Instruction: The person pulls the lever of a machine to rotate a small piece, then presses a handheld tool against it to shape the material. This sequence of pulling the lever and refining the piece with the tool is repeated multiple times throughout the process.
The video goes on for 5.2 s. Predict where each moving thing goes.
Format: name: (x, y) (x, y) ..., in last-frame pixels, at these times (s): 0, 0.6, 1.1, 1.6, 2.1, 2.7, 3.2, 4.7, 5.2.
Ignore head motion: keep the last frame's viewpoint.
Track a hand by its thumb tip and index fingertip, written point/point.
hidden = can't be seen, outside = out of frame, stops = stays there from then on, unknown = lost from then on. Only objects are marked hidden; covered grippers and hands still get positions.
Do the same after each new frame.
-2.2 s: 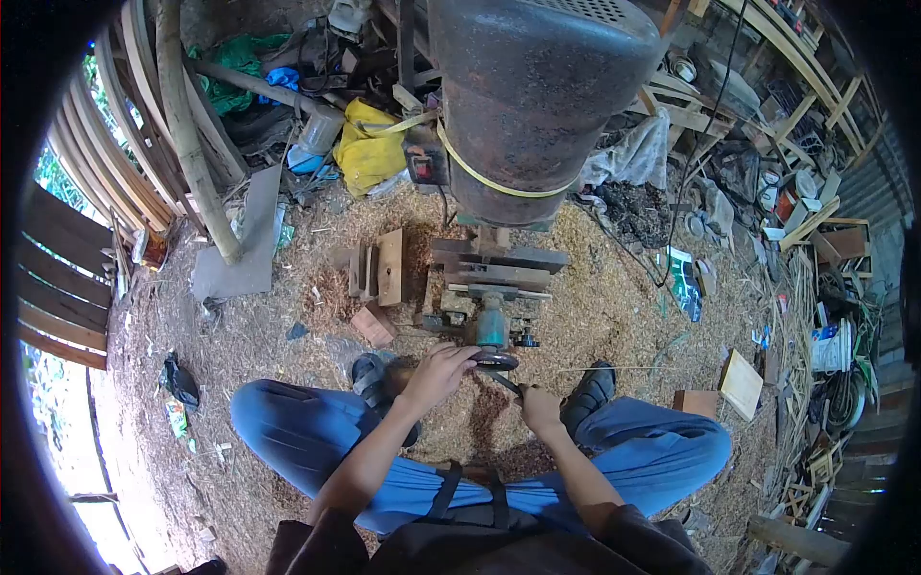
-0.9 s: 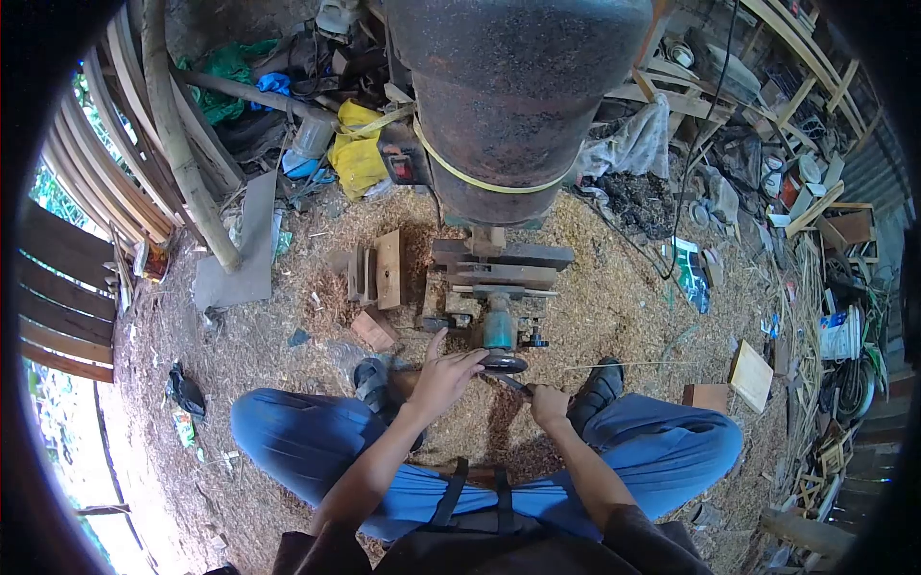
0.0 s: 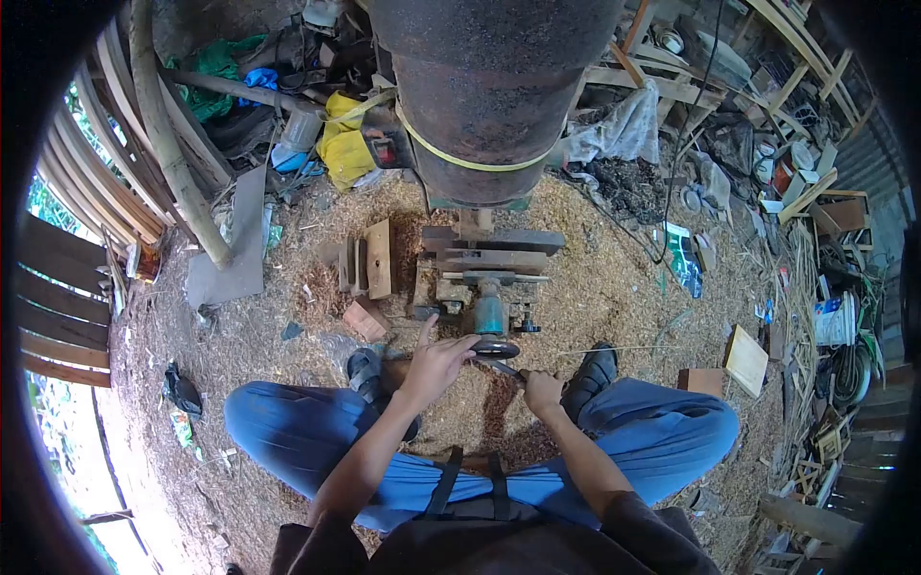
long green lever with black grip: hidden hidden hidden hidden outside outside outside (615, 334) (586, 336)
left hand: (466, 354)/(478, 339) (463, 354)/(477, 338) (470, 354)/(478, 338) (467, 335)/(469, 305) (425, 209)/(375, 162) (568, 270)/(602, 177) (610, 252)/(630, 222) (598, 398)/(626, 355) (582, 398)/(596, 377)
right hand: (520, 386)/(523, 379) (521, 384)/(522, 378) (520, 377)/(521, 367) (529, 349)/(533, 338) (596, 244)/(590, 229) (615, 15)/(617, 3) outside (580, 452)/(586, 448) (569, 460)/(565, 457)

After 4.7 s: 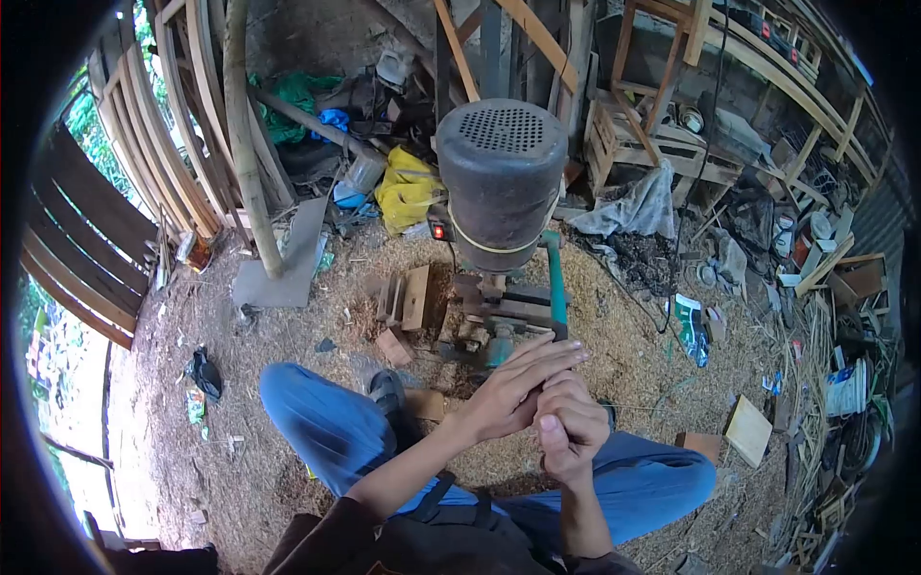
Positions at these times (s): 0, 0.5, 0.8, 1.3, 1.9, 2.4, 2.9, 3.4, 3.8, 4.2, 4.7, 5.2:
long green lever with black grip: (560, 331) (550, 342) (549, 345) (550, 349) (548, 355) (546, 359) (546, 360) (544, 362) (547, 353) (605, 261) (600, 111) (583, 53)
left hand: (559, 396)/(579, 360) (552, 403)/(563, 385) (551, 405)/(560, 387) (551, 413)/(557, 390) (548, 417)/(555, 397) (547, 421)/(551, 400) (546, 425)/(548, 403) (544, 426)/(545, 405) (547, 425)/(550, 399) (489, 376)/(506, 352) (449, 310)/(464, 284) (466, 363)/(479, 343)
right hand: (533, 420)/(541, 425) (528, 434)/(529, 441) (529, 438)/(529, 443) (528, 444)/(527, 447) unknown

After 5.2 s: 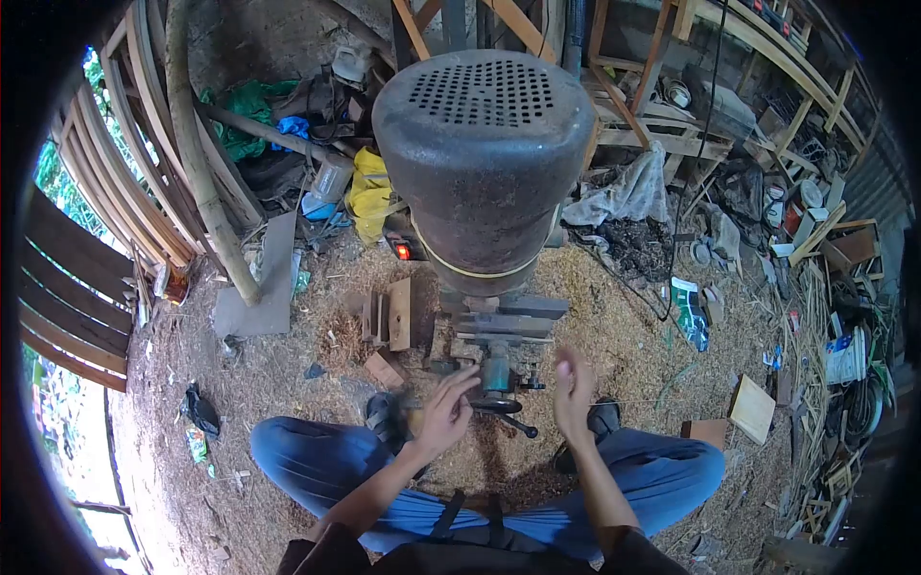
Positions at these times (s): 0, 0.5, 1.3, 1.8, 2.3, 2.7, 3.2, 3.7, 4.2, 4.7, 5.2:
long green lever with black grip: (574, 32) (574, 32) (574, 32) (574, 32) (574, 32) (574, 32) (589, 42) (638, 52) (757, 309) (585, 412) (569, 419)
left hand: (463, 401)/(475, 380) (481, 412)/(488, 393) (480, 409)/(484, 392) (474, 409)/(481, 392) (478, 409)/(482, 391) (512, 403)/(518, 376) (603, 310)/(616, 279) (600, 316)/(624, 285) (516, 375)/(528, 349) (521, 450)/(540, 432) (559, 466)/(578, 448)
right hand: (564, 364)/(562, 348) (513, 416)/(518, 397) (523, 440)/(527, 431) (518, 438)/(524, 431) (522, 440)/(525, 431) (578, 332)/(583, 320) (568, 71)/(573, 61) outside/(589, 3) (654, 279)/(634, 306) (546, 505)/(547, 492) (559, 502)/(542, 493)

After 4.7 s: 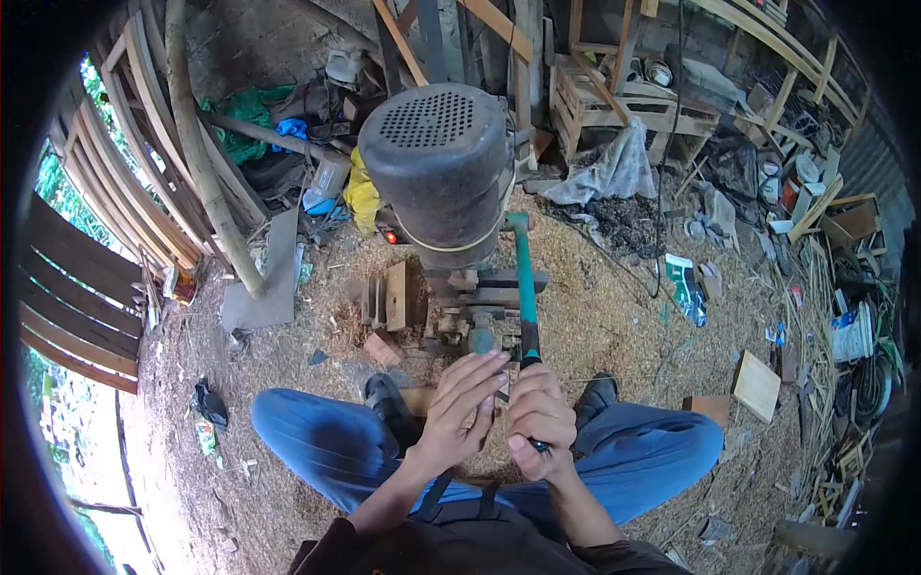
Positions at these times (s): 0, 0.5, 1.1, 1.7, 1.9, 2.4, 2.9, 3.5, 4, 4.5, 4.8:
long green lever with black grip: (530, 333) (525, 350) (525, 359) (524, 361) (522, 362) (521, 364) (544, 281) (524, 42) (525, 32) stops
left hand: (489, 396)/(503, 372) (531, 416)/(546, 393) (535, 422)/(538, 401) (537, 430)/(534, 408) (536, 432)/(534, 411) (535, 433)/(531, 412) (466, 396)/(482, 381) (441, 300)/(456, 277) (456, 331)/(475, 312) (447, 367)/(458, 349) (465, 382)/(470, 365)
right hand: (506, 442)/(511, 434) (525, 445)/(513, 442) (518, 446)/(511, 444) (517, 448)/(509, 444) (516, 449)/(509, 444) (513, 448)/(510, 441) (540, 330)/(546, 281) (546, 107)/(527, 62) (544, 286)/(541, 260) (522, 372)/(526, 357) (506, 404)/(509, 394)

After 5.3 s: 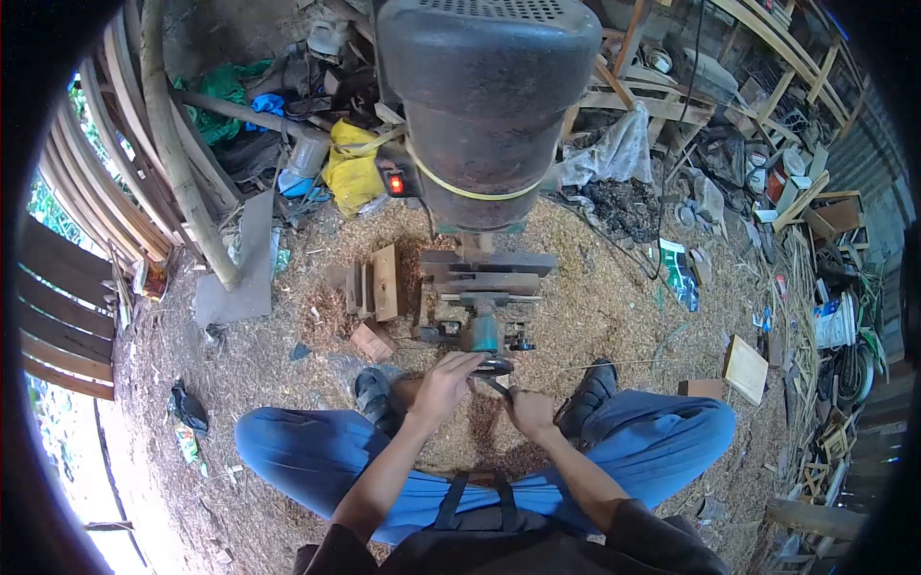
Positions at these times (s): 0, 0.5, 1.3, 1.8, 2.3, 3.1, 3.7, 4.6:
long green lever with black grip: (562, 1) (562, 1) (562, 1) (562, 1) (562, 1) (595, 6) (717, 165) (632, 310)
left hand: (466, 374)/(482, 355) (462, 375)/(476, 356) (464, 374)/(477, 357) (491, 364)/(492, 341) (582, 282)/(602, 245) (551, 258)/(588, 228) (498, 293)/(529, 261) (515, 400)/(543, 382)
right hand: (504, 398)/(513, 397) (504, 403)/(507, 401) (501, 402)/(508, 396) (529, 374)/(538, 356) (611, 126)/(608, 111) outside (721, 116)/(661, 167) (643, 424)/(605, 416)

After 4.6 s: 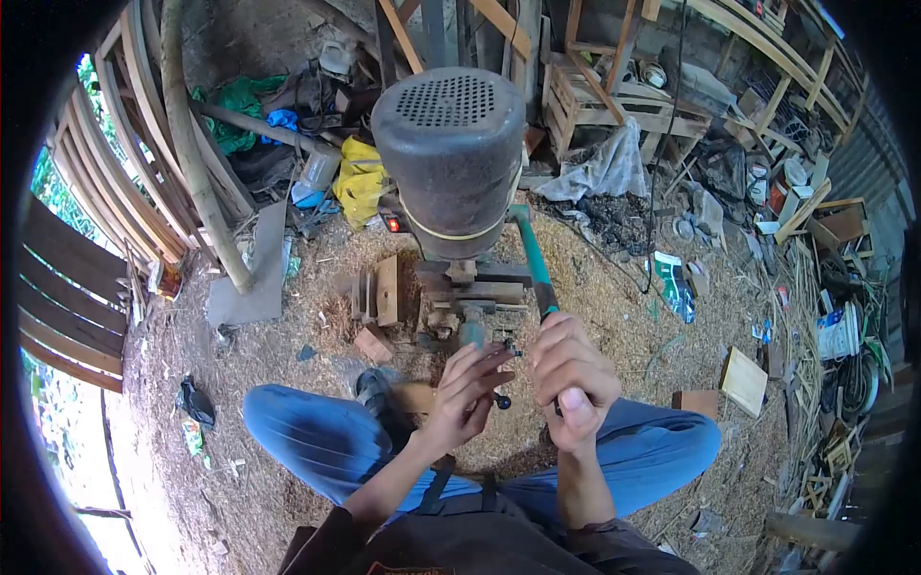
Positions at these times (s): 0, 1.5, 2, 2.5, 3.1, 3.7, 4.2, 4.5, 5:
long green lever with black grip: (545, 295) (533, 312) (533, 323) (532, 330) (532, 338) (531, 343) (530, 350) (530, 347) (579, 159)
left hand: (487, 391)/(509, 374) (536, 391)/(553, 345) (531, 390)/(546, 357) (528, 383)/(542, 367) (529, 389)/(537, 373) (531, 402)/(535, 380) (529, 405)/(532, 384) (535, 411)/(529, 386) (455, 359)/(466, 336)
right hand: (564, 397)/(544, 396) (550, 422)/(533, 418) (541, 431)/(528, 427) (539, 437)/(524, 431) (535, 441)/(522, 437) (536, 441)/(519, 438) (536, 441)/(518, 443) (533, 441)/(517, 439) (586, 178)/(597, 112)

